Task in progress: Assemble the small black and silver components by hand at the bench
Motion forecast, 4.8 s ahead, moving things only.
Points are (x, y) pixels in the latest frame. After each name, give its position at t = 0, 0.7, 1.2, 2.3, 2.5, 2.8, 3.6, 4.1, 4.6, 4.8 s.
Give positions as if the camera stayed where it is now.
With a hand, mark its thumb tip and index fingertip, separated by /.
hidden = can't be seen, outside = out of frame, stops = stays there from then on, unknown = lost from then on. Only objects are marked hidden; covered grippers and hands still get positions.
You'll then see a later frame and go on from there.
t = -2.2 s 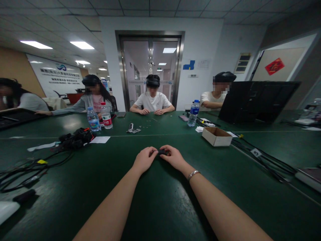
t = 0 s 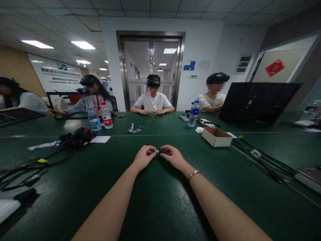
left hand: (155, 153)/(157, 151) (155, 150)/(156, 153) (156, 152)/(156, 149) (155, 149)/(156, 152) (155, 151)/(156, 155) (155, 155)/(157, 152) (155, 147)/(154, 155) (156, 149)/(155, 156) (155, 147)/(155, 155) (155, 150)/(155, 146)

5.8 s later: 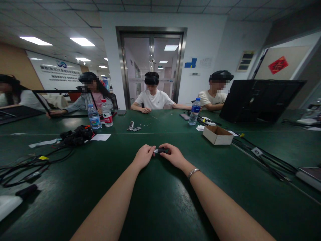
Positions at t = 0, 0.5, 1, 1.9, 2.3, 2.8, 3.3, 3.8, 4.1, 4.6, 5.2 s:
left hand: (155, 146)/(155, 155) (155, 145)/(155, 155) (157, 147)/(154, 157) (156, 150)/(156, 148) (157, 148)/(156, 152) (155, 145)/(155, 155) (157, 150)/(157, 149) (156, 145)/(153, 156) (157, 147)/(155, 153) (156, 151)/(157, 149) (157, 151)/(155, 142)

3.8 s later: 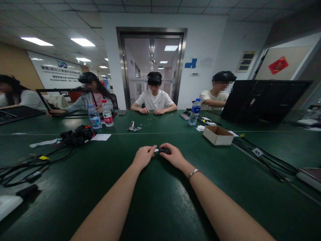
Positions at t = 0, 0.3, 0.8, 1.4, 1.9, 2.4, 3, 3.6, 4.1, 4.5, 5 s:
left hand: (156, 146)/(154, 156) (157, 147)/(155, 153) (156, 151)/(157, 149) (157, 151)/(155, 142) (157, 148)/(157, 150) (157, 146)/(155, 145) (157, 147)/(157, 146) (158, 152)/(157, 145) (159, 149)/(156, 152) (158, 150)/(160, 154) (157, 150)/(159, 154)
right hand: (161, 154)/(160, 149) (161, 154)/(160, 149) (161, 153)/(160, 149) (161, 151)/(160, 149) (161, 152)/(160, 149) (161, 151)/(160, 149) (161, 152)/(160, 149) (161, 152)/(160, 149) (160, 155)/(160, 151) (166, 157)/(167, 156) (251, 167)/(252, 173)

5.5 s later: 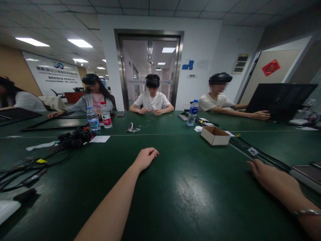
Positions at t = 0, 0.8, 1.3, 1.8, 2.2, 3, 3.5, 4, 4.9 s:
black cylindrical connector body: (25, 195) (25, 195) hidden hidden hidden hidden hidden (163, 152) (162, 152)
left hand: (157, 151)/(159, 155) (100, 160)/(100, 157) unknown
right hand: (249, 163)/(253, 170) (258, 164)/(262, 172) (261, 166)/(263, 174) (259, 165)/(262, 172) (256, 164)/(260, 169) (152, 163)/(148, 160) (152, 157)/(150, 157) (159, 153)/(159, 151) (158, 153)/(158, 150)

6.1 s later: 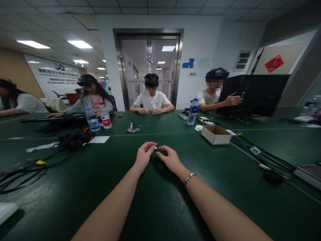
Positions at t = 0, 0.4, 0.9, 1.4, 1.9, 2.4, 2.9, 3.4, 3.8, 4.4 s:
left hand: (156, 146)/(156, 145) (156, 146)/(155, 145) (156, 146)/(155, 147) (157, 147)/(155, 143) (156, 147)/(155, 144) (156, 145)/(154, 148) (155, 145)/(152, 151) (156, 147)/(152, 139) (156, 147)/(156, 144) (156, 148)/(156, 145)

